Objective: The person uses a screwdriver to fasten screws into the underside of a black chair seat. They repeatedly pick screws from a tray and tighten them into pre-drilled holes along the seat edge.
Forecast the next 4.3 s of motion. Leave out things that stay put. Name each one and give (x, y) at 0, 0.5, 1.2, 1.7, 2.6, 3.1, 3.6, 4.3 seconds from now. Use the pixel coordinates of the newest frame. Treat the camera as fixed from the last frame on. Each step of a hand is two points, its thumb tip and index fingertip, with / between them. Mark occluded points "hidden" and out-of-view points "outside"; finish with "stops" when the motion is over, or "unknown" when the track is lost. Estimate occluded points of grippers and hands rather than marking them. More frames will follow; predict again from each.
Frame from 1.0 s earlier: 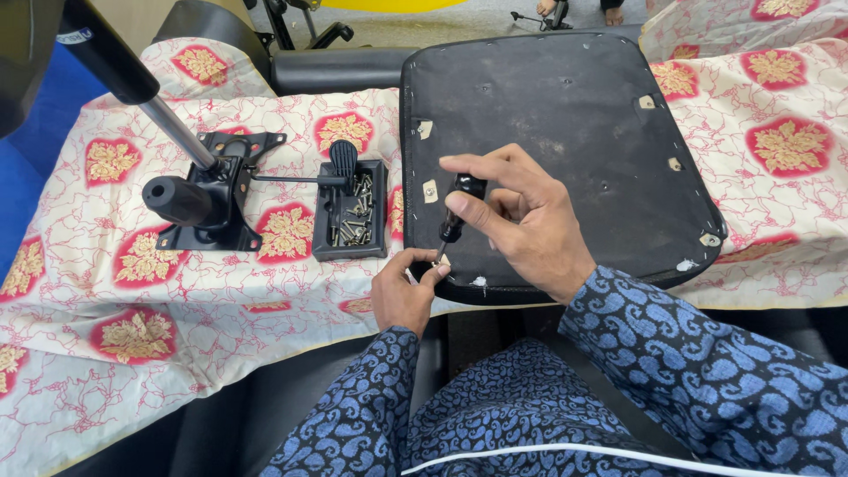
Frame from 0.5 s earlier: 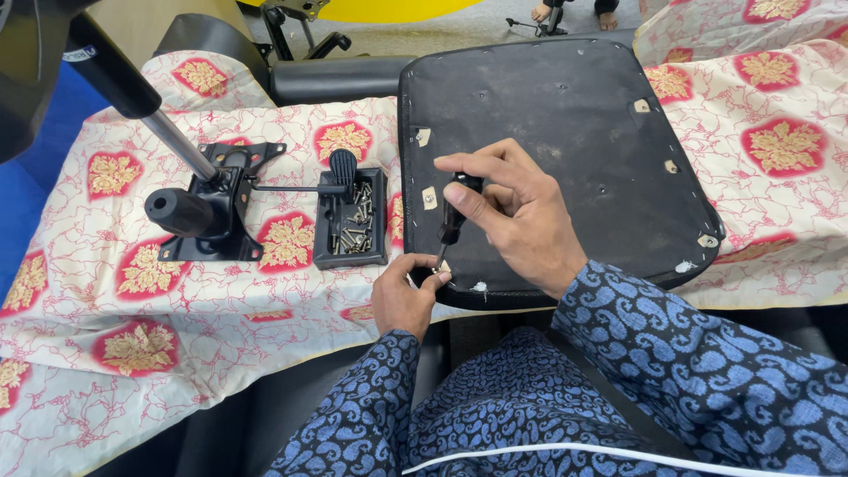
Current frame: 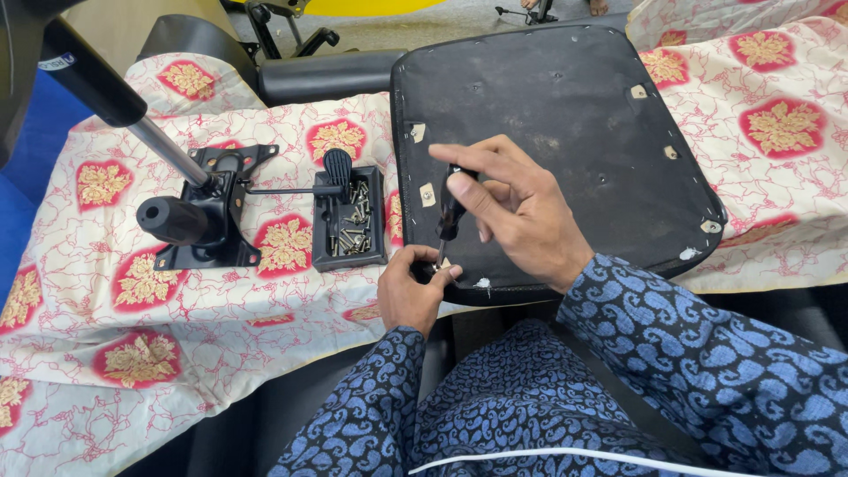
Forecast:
small black-handled screwdriver: (449, 219) (588, 155) (733, 177) (722, 193) stops
large screwdriver with ribbed black handle: hidden hidden hidden hidden hidden hidden (773, 85) (540, 164)
right hand: (455, 186)/(435, 151) (662, 116)/(660, 112) (739, 213)/(765, 237) (737, 221)/(724, 232) (720, 217)/(728, 216) (736, 205)/(742, 208) (809, 64)/(829, 47) (543, 143)/(586, 63)

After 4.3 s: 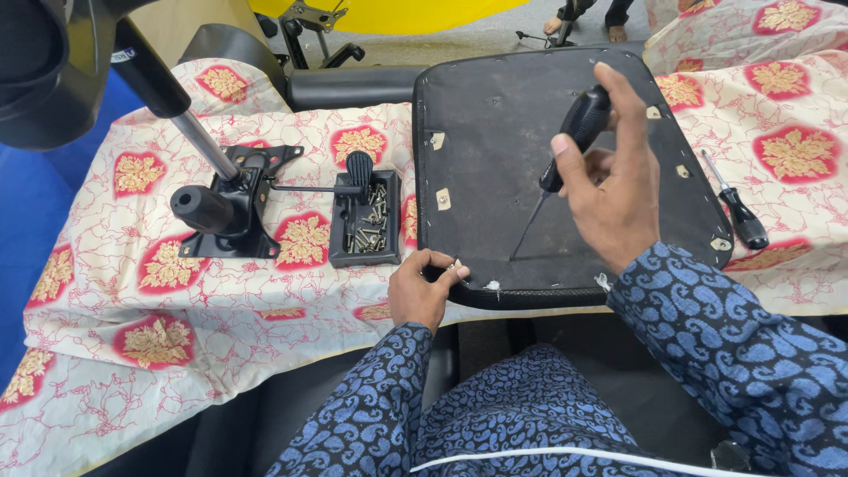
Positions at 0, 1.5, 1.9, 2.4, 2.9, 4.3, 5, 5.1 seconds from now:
large screwdriver with ribbed black handle: (559, 166) (481, 176) (463, 187) (455, 182) (457, 186) (472, 189) (474, 204) (473, 201)
right hand: (563, 146)/(606, 73) (486, 165)/(509, 81) (460, 169)/(464, 96) (461, 160)/(457, 92) (467, 162)/(462, 98) (493, 161)/(479, 116) (476, 184)/(474, 136) (475, 188)/(473, 136)

